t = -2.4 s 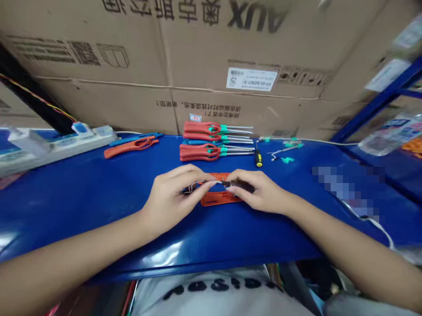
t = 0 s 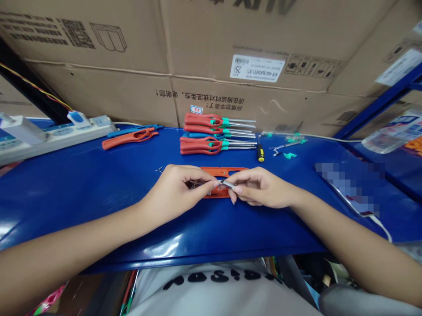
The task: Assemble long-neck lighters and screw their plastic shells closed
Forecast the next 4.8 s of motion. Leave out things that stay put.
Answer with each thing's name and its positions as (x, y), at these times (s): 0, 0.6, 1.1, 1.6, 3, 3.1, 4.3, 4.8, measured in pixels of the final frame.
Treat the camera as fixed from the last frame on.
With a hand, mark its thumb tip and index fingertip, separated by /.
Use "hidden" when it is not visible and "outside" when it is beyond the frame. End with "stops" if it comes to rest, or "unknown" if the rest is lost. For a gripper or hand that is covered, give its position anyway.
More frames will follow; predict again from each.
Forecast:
metal lighter neck with green tip and wired igniter: (241, 190) (241, 186) (239, 184) (245, 178) (260, 190) (260, 190) (251, 192) (244, 194)
left hand: (217, 183)/(220, 187) (219, 183)/(223, 181) (220, 185)/(222, 184) (219, 186)/(220, 165) (223, 186)/(226, 185) (221, 186)/(224, 187) (215, 190)/(221, 194) (215, 188)/(219, 191)
right hand: (231, 189)/(222, 193) (230, 191)/(222, 184) (233, 189)/(219, 179) (240, 183)/(227, 175) (256, 192)/(259, 192) (254, 191)/(256, 192) (249, 193)/(250, 193) (232, 201)/(231, 197)

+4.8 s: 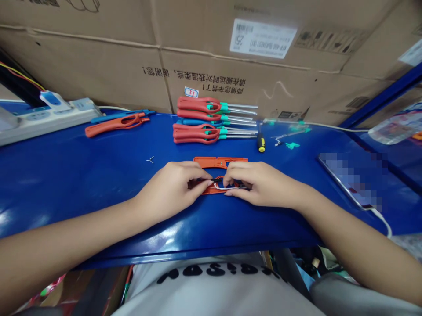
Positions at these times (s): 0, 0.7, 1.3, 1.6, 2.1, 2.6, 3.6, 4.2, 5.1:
metal lighter neck with green tip and wired igniter: (241, 187) (239, 188) (238, 187) (238, 187) (240, 187) (242, 190) (242, 191) (253, 187) (245, 188)
left hand: (210, 181)/(214, 184) (209, 181)/(210, 182) (208, 178)/(208, 181) (208, 179)/(209, 181) (204, 180)/(210, 184) (205, 180)/(209, 186) (207, 193)/(208, 188) (205, 200)/(210, 194) (200, 196)/(209, 190)
right hand: (229, 194)/(228, 190) (227, 193)/(226, 188) (226, 194)/(228, 188) (226, 189)/(228, 189) (232, 191)/(230, 189) (233, 194)/(233, 195) (229, 202)/(234, 196) (223, 186)/(223, 188) (228, 185)/(225, 188)

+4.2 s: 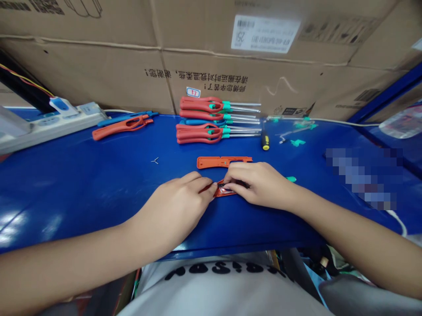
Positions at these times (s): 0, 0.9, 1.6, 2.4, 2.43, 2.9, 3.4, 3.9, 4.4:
metal lighter neck with green tip and wired igniter: (257, 185) (248, 187) (246, 184) (246, 183) (246, 183) (243, 186) (259, 181) stops
green plastic trigger: (298, 142) (298, 142) (298, 142) (298, 142) (298, 142) (298, 142) (298, 142) (295, 142) (262, 167)
left hand: (210, 199)/(214, 193) (204, 196)/(213, 189) (201, 197)/(222, 191) (199, 199)/(217, 195) (199, 199)/(217, 195) (199, 199)/(217, 195) (200, 197)/(219, 192) (212, 197)/(220, 192) (219, 194)/(221, 196)
right hand: (227, 185)/(227, 187) (232, 184)/(229, 187) (236, 179)/(241, 178) (236, 186)/(232, 191) (236, 186)/(232, 191) (236, 193)/(229, 193) (267, 136)/(260, 137) (292, 145)/(293, 142) (256, 153)/(254, 158)

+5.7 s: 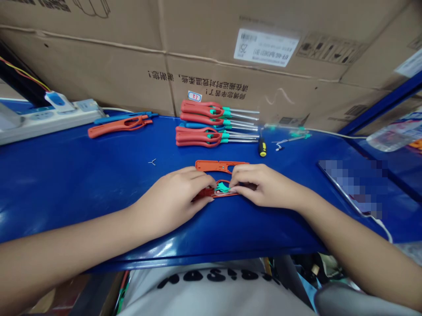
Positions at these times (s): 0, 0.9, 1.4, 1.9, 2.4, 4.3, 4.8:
left hand: (212, 197)/(216, 193) (212, 196)/(217, 187) (213, 196)/(223, 185) (214, 196)/(223, 184) (215, 198)/(226, 190) (215, 196)/(228, 184) (219, 193)/(226, 172)
right hand: (234, 189)/(233, 193) (234, 192)/(233, 197) (231, 193)/(223, 189) (226, 196)/(221, 193) (233, 197)/(234, 197) (284, 127)/(287, 123) (284, 123)/(285, 122)

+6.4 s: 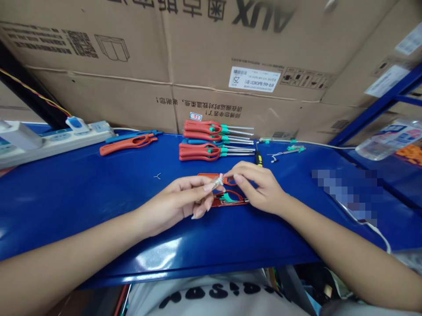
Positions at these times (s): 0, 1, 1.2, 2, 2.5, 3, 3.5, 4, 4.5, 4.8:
small white and metal valve piece: (218, 181) (217, 187) (216, 189) (218, 192) stops
left hand: (219, 188)/(221, 194) (217, 187)/(213, 201) (217, 190)/(215, 201) (218, 192)/(214, 206) (219, 193)/(216, 206) (219, 194)/(216, 208) (219, 194)/(216, 208) (220, 194)/(217, 208) (220, 193)/(218, 205) (220, 192)/(217, 204)
right hand: (233, 183)/(226, 185) (221, 192)/(222, 194) (221, 192)/(224, 194) (222, 191)/(225, 192) (220, 192)/(225, 193) (219, 197)/(226, 194) (219, 193)/(225, 194) (218, 197)/(225, 195) (219, 193)/(226, 195) (221, 190)/(225, 195)

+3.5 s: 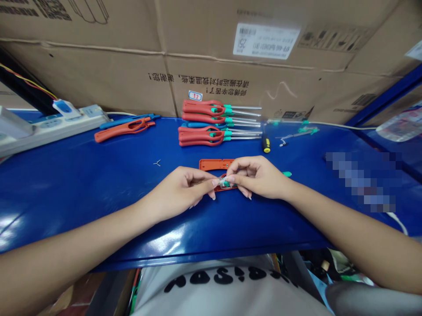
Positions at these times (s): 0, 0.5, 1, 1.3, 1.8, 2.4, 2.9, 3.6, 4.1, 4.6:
small white and metal valve piece: (222, 180) (222, 180) (222, 179) (223, 179) (223, 179) (223, 179) (224, 179) (222, 178) (215, 188) (212, 188)
left hand: (223, 181)/(220, 195) (224, 181)/(220, 196) (224, 180)/(222, 192) (223, 179)/(220, 192) (223, 179)/(219, 195) (223, 179)/(219, 196) (227, 180)/(223, 191) (223, 179)/(219, 177) (212, 190)/(211, 189) (208, 191)/(214, 191)
right hand: (222, 180)/(229, 181) (221, 184)/(229, 181) (222, 180)/(230, 182) (224, 177)/(229, 181) (225, 179)/(227, 181) (223, 180)/(228, 182) (223, 174)/(229, 182) (224, 171)/(226, 178) (228, 159)/(228, 174) (227, 186)/(216, 184)

